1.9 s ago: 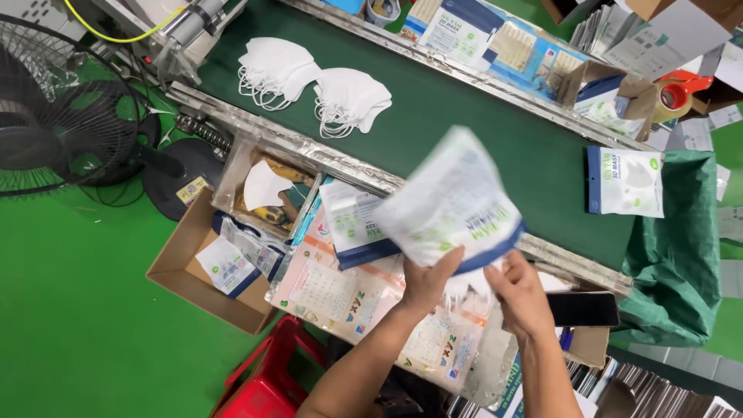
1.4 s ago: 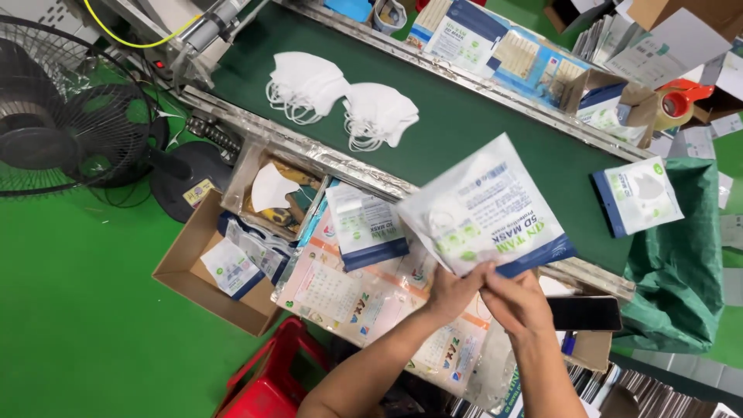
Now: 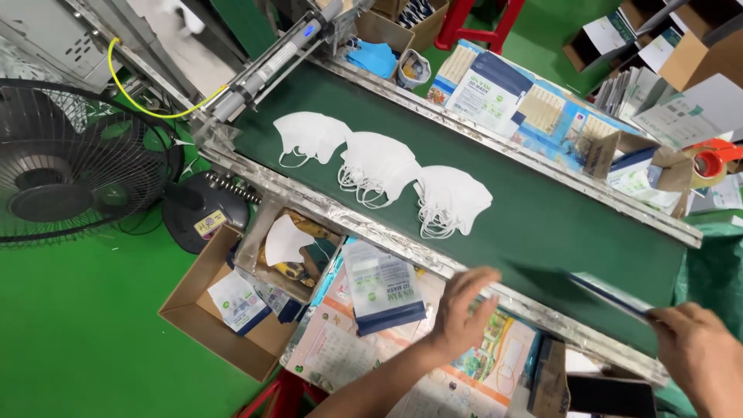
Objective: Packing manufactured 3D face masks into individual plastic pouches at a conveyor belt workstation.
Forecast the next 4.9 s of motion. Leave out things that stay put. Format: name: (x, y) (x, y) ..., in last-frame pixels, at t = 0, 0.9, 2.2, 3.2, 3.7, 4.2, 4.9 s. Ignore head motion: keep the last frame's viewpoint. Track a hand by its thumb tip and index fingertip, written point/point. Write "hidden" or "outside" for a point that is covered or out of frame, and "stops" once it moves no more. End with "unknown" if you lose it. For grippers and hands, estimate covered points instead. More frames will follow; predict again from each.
white and navy mask pouch: (612, 296) (645, 290) stops
white and navy mask pouch: (383, 287) (383, 287) (383, 265) (503, 320) (493, 324) (526, 307) outside
stack of white masks: (453, 199) (469, 168) (500, 345) outside outside hidden hidden
left hand: (497, 308)/(499, 291) (455, 203)/(468, 174) (375, 314)/(375, 304) (498, 406)/(485, 397) (500, 375)/(493, 347) (542, 417)/(533, 379) outside
right hand: (642, 311)/(639, 297) (473, 210)/(490, 179) (551, 330)/(553, 323) (546, 350)/(550, 333) (526, 361)/(520, 342) (541, 354)/(535, 337) outside/(525, 417)

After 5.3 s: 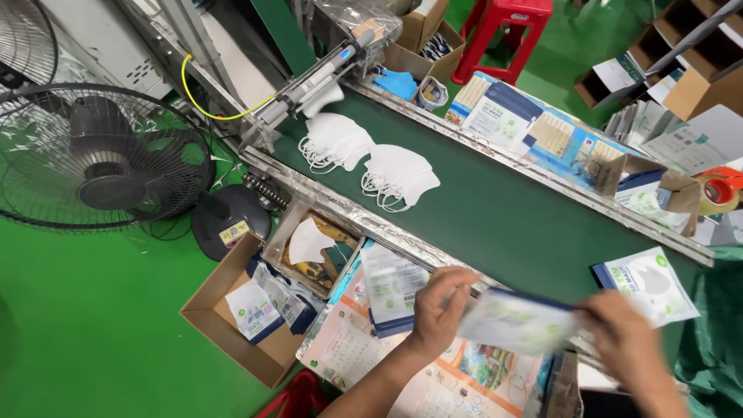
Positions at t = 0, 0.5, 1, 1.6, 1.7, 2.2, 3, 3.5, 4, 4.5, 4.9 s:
white and navy mask pouch: (519, 322) (662, 291) hidden hidden hidden hidden hidden hidden hidden hidden hidden
white and navy mask pouch: (395, 288) (395, 288) (395, 288) (395, 288) (395, 288) (395, 288) (384, 243) (439, 256) (481, 238) (477, 260) (481, 248)
stack of white masks: (399, 174) (399, 174) (417, 167) (444, 104) (441, 108) (438, 144) (477, 267) (444, 275) (466, 259) (441, 240) hidden
left hand: (466, 293)/(469, 286) (405, 311)/(402, 293) (435, 220)/(445, 186) (452, 214)/(447, 179) (449, 215)/(447, 178) (444, 227)/(448, 215) (378, 284)/(377, 271) (432, 276)/(430, 277) (454, 300)/(441, 291) (478, 297)/(474, 277) (478, 301)/(477, 277)
right hand: (587, 318)/(588, 307) (486, 196)/(505, 187) (450, 229)/(460, 210) (461, 222)/(465, 193) (464, 222)/(464, 196) (475, 238)/(471, 215) (521, 300)/(520, 295) (472, 300)/(473, 294) (505, 282)/(511, 270) (491, 304)/(493, 289) (471, 299)/(472, 272)

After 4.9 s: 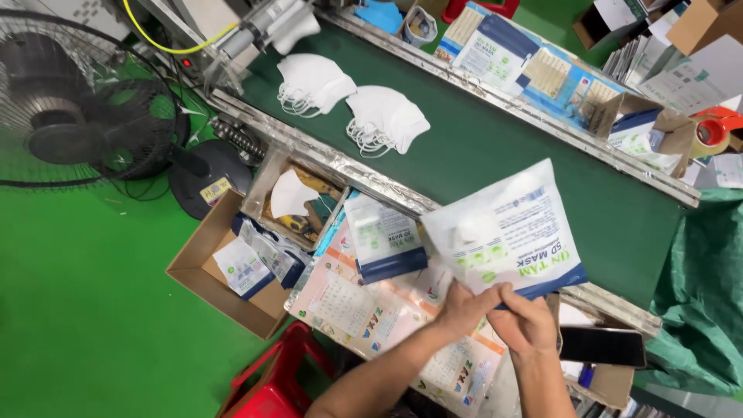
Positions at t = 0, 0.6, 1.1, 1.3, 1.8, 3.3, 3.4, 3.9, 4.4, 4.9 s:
white and navy mask pouch: (507, 235) (501, 313) (510, 319) (587, 292) hidden hidden hidden hidden hidden hidden
white and navy mask pouch: (385, 238) (385, 238) (385, 238) (385, 238) (385, 238) (385, 238) (385, 238) (364, 171) (635, 241) outside
stack of white masks: (385, 117) (385, 117) (385, 117) (385, 117) (385, 117) (472, 124) (556, 155) (497, 232) (602, 302) outside
left hand: (505, 292)/(503, 266) (484, 322)/(480, 312) (488, 325)/(491, 318) (466, 296)/(472, 284) (387, 264)/(387, 250) (422, 165)/(429, 149) (390, 177)/(393, 171) (364, 222)/(364, 217) (471, 248)/(467, 250) (588, 347)/(590, 339)
right hand: (497, 290)/(497, 260) (515, 331)/(519, 304) (548, 326)/(544, 315) (643, 314)/(640, 298) (446, 133)/(472, 132) (495, 189)/(492, 166) (536, 202)/(530, 189) (511, 240)/(513, 237) (521, 258)/(514, 237) (632, 321)/(643, 306)

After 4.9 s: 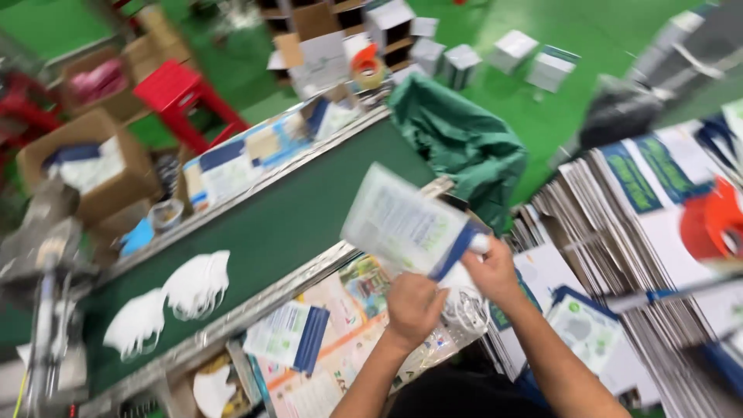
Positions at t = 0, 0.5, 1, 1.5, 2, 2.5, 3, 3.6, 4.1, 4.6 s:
white and navy mask pouch: (409, 223) (463, 248) (586, 289) (626, 369) (531, 310) (581, 347) hidden hidden hidden hidden
left hand: (438, 293)/(428, 288) (467, 293)/(466, 276) (569, 361)/(571, 343) (605, 361)/(604, 354) (497, 299)/(499, 284) (499, 277)/(511, 276) unknown
right hand: (459, 253)/(457, 240) (484, 295)/(485, 276) (588, 345)/(586, 322) (648, 391)/(672, 368) (572, 333)/(578, 329) (551, 400)/(566, 403) outside unknown

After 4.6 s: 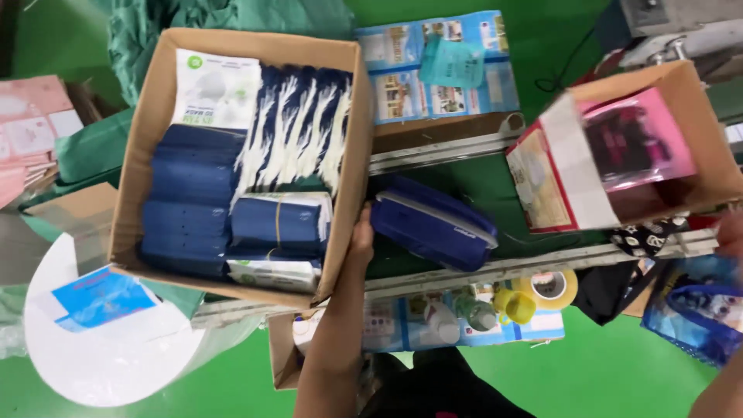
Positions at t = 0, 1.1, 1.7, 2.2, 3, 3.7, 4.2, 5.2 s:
navy blue lunch box cover: (433, 223) (465, 234) (445, 151) (449, 49) (414, 99) stops
black power cord: hidden hidden (488, 200) (488, 200) (450, 198) (536, 182) stops
round translucent bowl lid: hidden hidden (479, 239) (479, 239) (479, 239) (469, 218) (477, 217) (453, 156)
left hand: (363, 205)/(358, 201) (396, 222)/(395, 221) (378, 174)/(368, 159) (370, 249)/(366, 227) (427, 239)/(429, 233) (454, 233)/(458, 229) (467, 235)/(466, 236) (450, 178)/(452, 171)
right hand: (686, 257)/(674, 246) (529, 238)/(531, 229) (518, 126)/(517, 109) (500, 36)/(502, 21) (464, 208)/(462, 207) (480, 201)/(484, 193) (487, 201)/(491, 192) (495, 192)/(490, 181)

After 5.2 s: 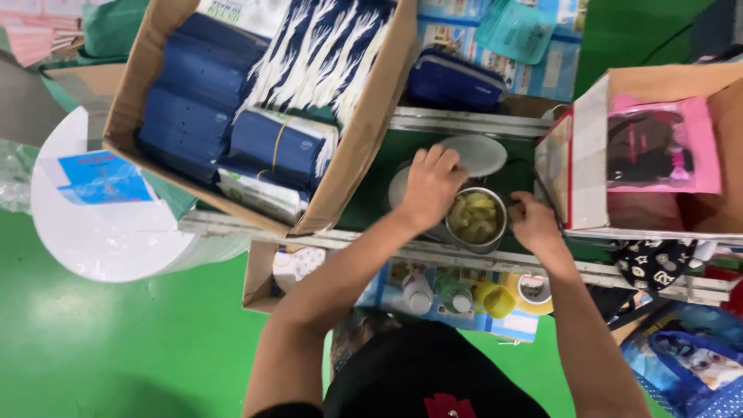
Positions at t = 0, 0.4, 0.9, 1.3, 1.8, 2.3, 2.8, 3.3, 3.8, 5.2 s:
navy blue lunch box cover: (456, 81) (456, 81) (456, 81) (456, 81) (456, 81) (456, 81) (456, 81) (456, 81) (475, 39) (441, 187)
black power cord: (543, 192) (540, 188) (517, 294) (517, 294) (517, 294) (517, 294) (517, 294) (517, 294) (517, 294) hidden
round translucent bowl lid: (472, 156) (463, 123) (460, 125) (460, 125) (460, 125) hidden hidden hidden hidden hidden
steel bowl of vegetables: (476, 217) (476, 217) (476, 217) (475, 205) (491, 149) (481, 146) (432, 142) stops
left hand: (456, 182)/(462, 175) (454, 132)/(452, 137) (454, 154)/(457, 156) (455, 170)/(459, 168) (474, 126)/(473, 122) (474, 111)/(456, 106) (361, 299)/(362, 312) (323, 344)/(320, 339) (347, 204)/(342, 190) (377, 204)/(373, 198)
right hand: (513, 207)/(513, 193) (530, 206)/(550, 193) (530, 228)/(541, 222) (493, 218)/(496, 219) (518, 165)/(522, 163) (510, 147)/(514, 145) (511, 92)/(514, 87) (471, 46)/(483, 19) (505, 42)/(514, 43) (472, 190)/(477, 155)

